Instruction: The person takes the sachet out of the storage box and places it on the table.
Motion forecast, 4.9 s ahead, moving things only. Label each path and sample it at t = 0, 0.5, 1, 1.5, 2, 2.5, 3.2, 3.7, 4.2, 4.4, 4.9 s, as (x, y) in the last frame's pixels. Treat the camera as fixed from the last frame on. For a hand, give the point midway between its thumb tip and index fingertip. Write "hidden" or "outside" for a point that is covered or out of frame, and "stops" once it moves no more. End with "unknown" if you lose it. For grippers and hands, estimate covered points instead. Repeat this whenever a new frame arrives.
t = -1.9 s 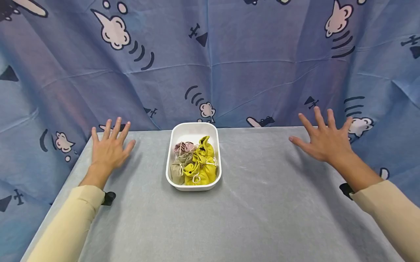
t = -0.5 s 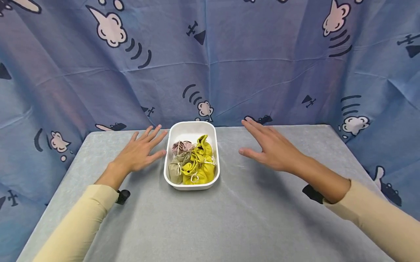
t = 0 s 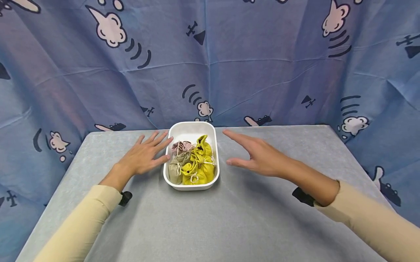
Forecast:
yellow drawstring sachet: (194, 175) (194, 175) (194, 175) (194, 175) (194, 175) (190, 175) (191, 176) (194, 172) (200, 168) (203, 165) (217, 148)
right hand: (231, 146) (218, 155) (209, 166) (200, 167) (193, 167) (192, 167) (193, 164) (193, 156) (199, 151) (202, 145) (220, 131)

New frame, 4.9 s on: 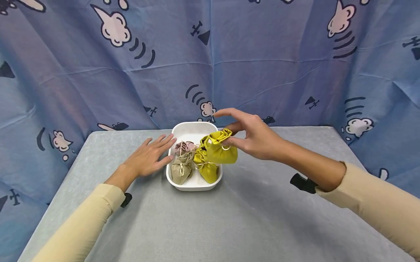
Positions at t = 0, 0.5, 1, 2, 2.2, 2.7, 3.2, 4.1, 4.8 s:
yellow drawstring sachet: (221, 149) (243, 134) (255, 132) (267, 146) (268, 150) (265, 154) stops
right hand: (224, 132) (249, 115) (261, 112) (274, 132) (274, 135) (273, 138) (264, 140) (229, 146) (210, 158)

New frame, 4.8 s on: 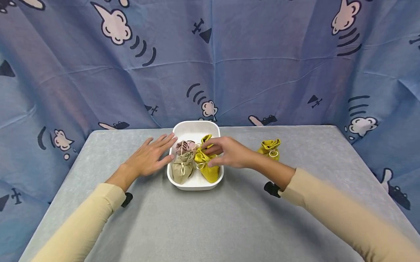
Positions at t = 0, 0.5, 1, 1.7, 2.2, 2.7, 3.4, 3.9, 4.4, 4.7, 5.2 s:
yellow drawstring sachet: (209, 168) (209, 168) (208, 169) (208, 168) (208, 168) (211, 164) (226, 146) (239, 137) (246, 142) (248, 145) (248, 152)
right hand: (212, 158) (207, 159) (203, 159) (205, 160) (207, 158) (212, 151) (228, 131) (243, 124) (250, 129) (253, 133) (253, 138)

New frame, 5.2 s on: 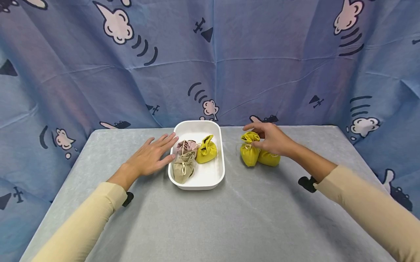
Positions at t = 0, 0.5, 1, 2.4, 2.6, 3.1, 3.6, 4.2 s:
right hand: (254, 138) (252, 141) (239, 138) (213, 143) (212, 143) (208, 148) (208, 149) (210, 145)

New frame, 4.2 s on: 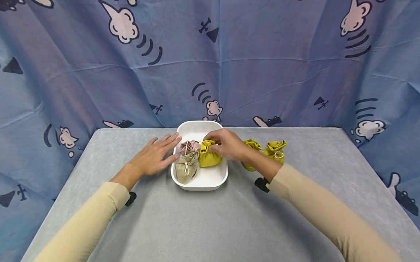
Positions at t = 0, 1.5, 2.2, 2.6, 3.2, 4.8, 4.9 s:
yellow drawstring sachet: (210, 155) (231, 127) (239, 125) (240, 132) (237, 141) stops
right hand: (213, 146) (237, 116) (245, 114) (245, 122) (244, 129) (209, 152) (207, 153)

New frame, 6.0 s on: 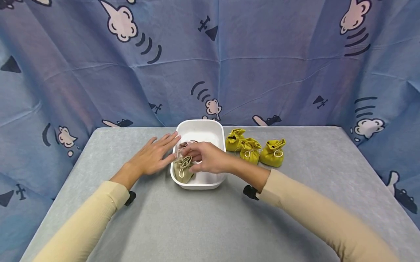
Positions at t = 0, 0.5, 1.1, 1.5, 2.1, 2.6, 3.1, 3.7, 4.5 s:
beige drawstring sachet: (184, 170) (183, 170) (185, 169) (190, 167) (207, 154) (224, 145) (236, 148) (238, 157) (236, 164)
right hand: (193, 164) (189, 163) (189, 160) (195, 155) (212, 141) (231, 130) (242, 134) (244, 143) (243, 150)

